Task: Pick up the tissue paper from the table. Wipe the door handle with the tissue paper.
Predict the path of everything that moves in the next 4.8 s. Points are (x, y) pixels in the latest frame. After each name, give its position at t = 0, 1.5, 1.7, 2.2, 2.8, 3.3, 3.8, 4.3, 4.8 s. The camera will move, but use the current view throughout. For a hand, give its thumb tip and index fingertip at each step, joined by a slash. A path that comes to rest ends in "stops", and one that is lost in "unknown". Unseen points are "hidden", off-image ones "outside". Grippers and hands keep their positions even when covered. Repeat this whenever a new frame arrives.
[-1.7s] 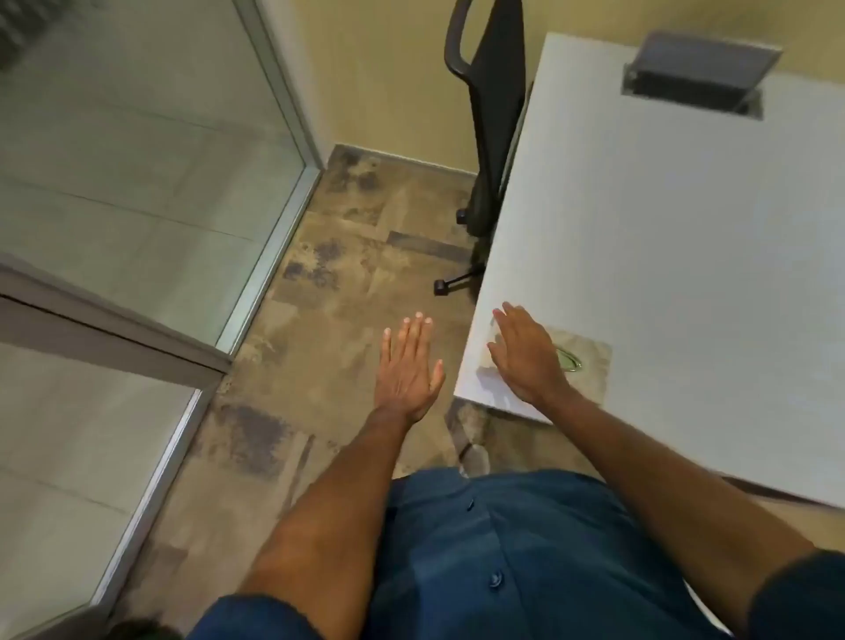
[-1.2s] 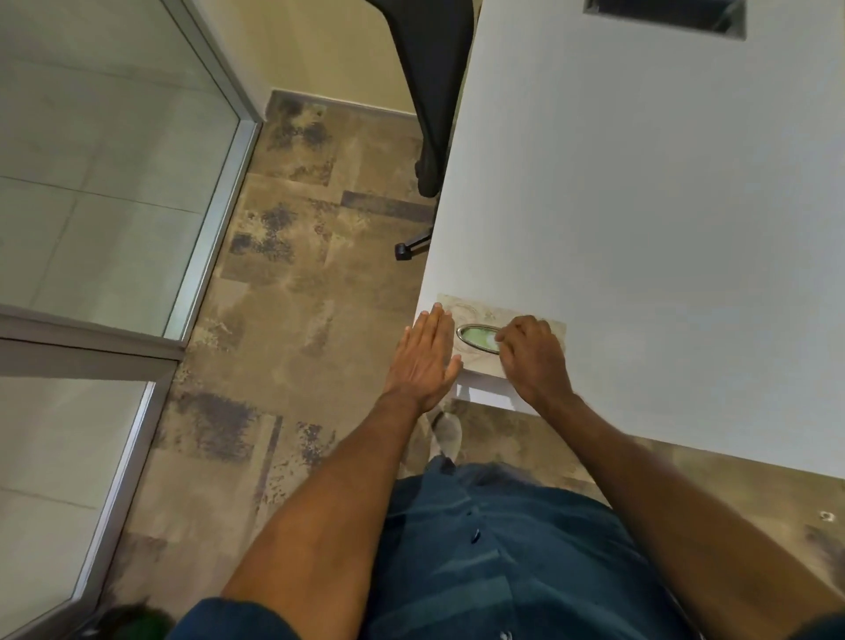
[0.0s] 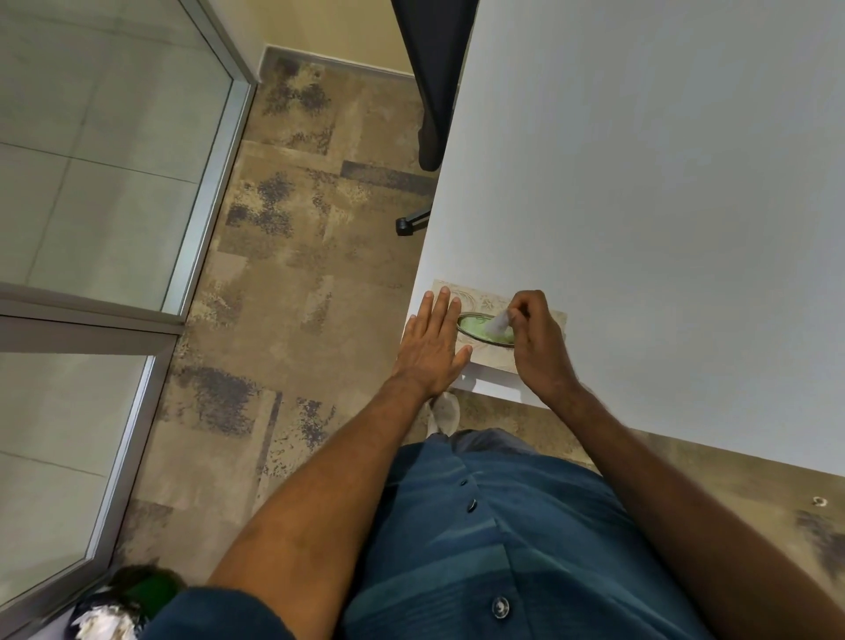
white tissue paper: (499, 323) outside outside outside outside outside outside outside outside
left hand: (469, 346)/(451, 297) outside outside outside outside outside outside unknown
right hand: (516, 308)/(510, 310) outside outside outside outside outside outside outside outside

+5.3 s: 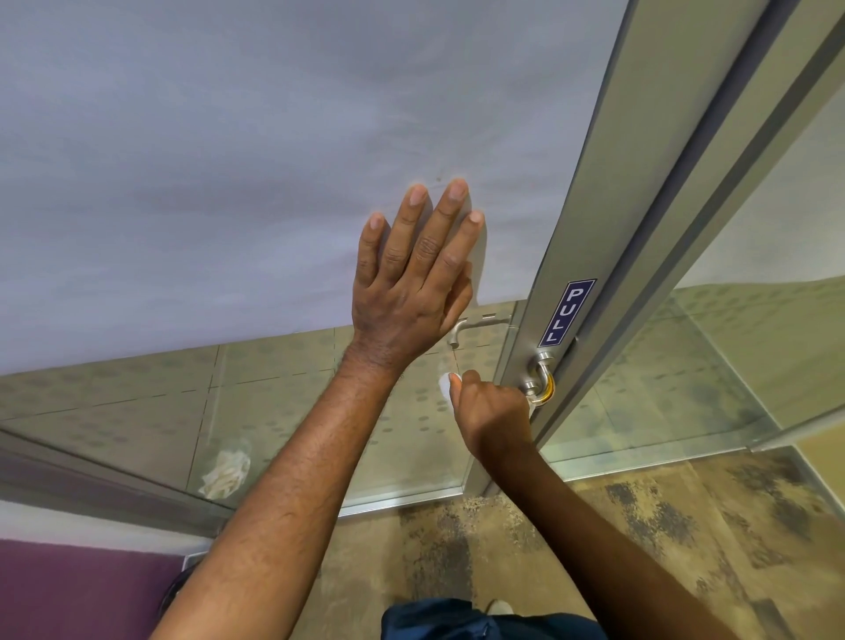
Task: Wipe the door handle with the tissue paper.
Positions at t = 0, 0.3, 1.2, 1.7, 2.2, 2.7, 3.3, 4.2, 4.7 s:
white tissue paper: (448, 387) (459, 393) (455, 389) (459, 409) (451, 383) (491, 415) (466, 415) (533, 396) (545, 377)
right hand: (452, 380)/(467, 394) (460, 396)/(470, 385) (459, 391)/(473, 388) (468, 403)/(473, 377) (454, 382)/(470, 394) (501, 402)/(490, 379) (465, 401)/(474, 392) (548, 379)/(552, 385) (551, 377)/(542, 399)

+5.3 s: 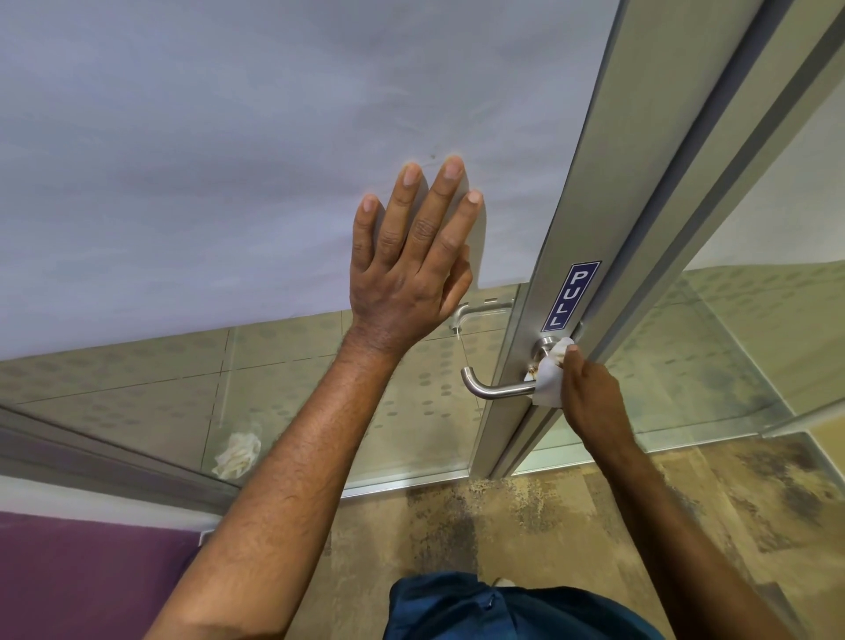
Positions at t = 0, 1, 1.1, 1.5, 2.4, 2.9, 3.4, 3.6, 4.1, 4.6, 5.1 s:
white tissue paper: (549, 373) (539, 363) (535, 370) (548, 371) (547, 373) (539, 378) (538, 371) (551, 366) (533, 369) (512, 388) (480, 380)
right hand: (573, 347)/(553, 372) (537, 361)/(536, 365) (543, 355)/(532, 360) (553, 351)/(536, 363) (554, 351)/(536, 359) (541, 355)/(533, 358) (547, 368)/(539, 370) (546, 378)/(544, 377) (537, 390)/(534, 369) (514, 389)/(523, 381) (477, 387)/(502, 388)

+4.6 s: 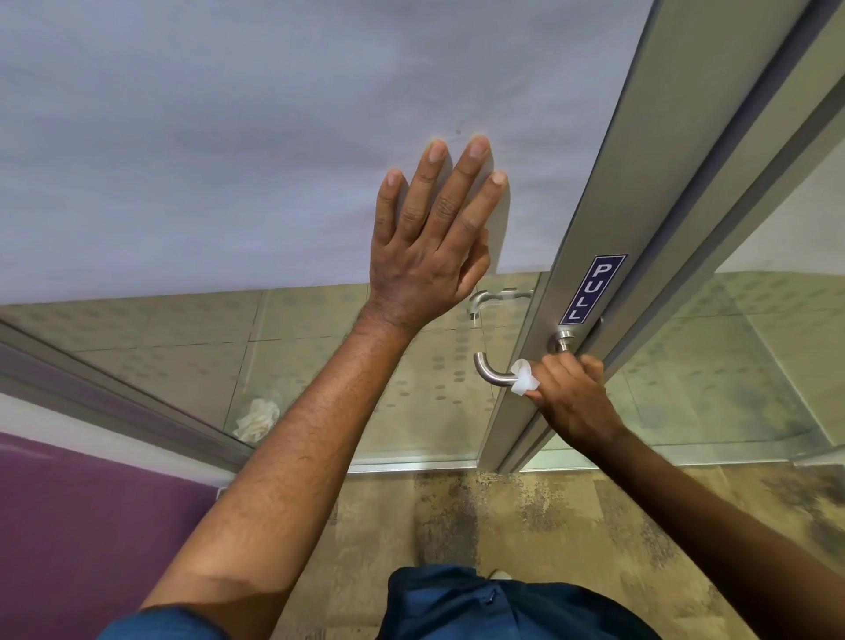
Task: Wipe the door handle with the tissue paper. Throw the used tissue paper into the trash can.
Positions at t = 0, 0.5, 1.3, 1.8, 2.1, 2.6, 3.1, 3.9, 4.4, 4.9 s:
white tissue paper: (524, 377) (493, 367) (486, 371) (541, 369) (565, 367) (540, 399) (361, 428) (153, 515) (132, 548) (121, 560)
left hand: (463, 220)/(475, 165) (460, 217)/(467, 161) (457, 219)/(467, 160) (462, 220)/(472, 161) (457, 224)/(465, 162) (418, 284)/(441, 226) (249, 407)/(256, 364) (68, 604)/(87, 584) (65, 639)/(79, 629) outside/(90, 622)
right hand: (525, 379)/(536, 372) (488, 373)/(513, 377) (510, 391)/(502, 354) (549, 388)/(548, 349) (565, 378)/(573, 347) (555, 388)/(540, 386) (386, 421)/(376, 408) (175, 515)/(164, 524) (153, 541)/(150, 541) (171, 545)/(157, 553)

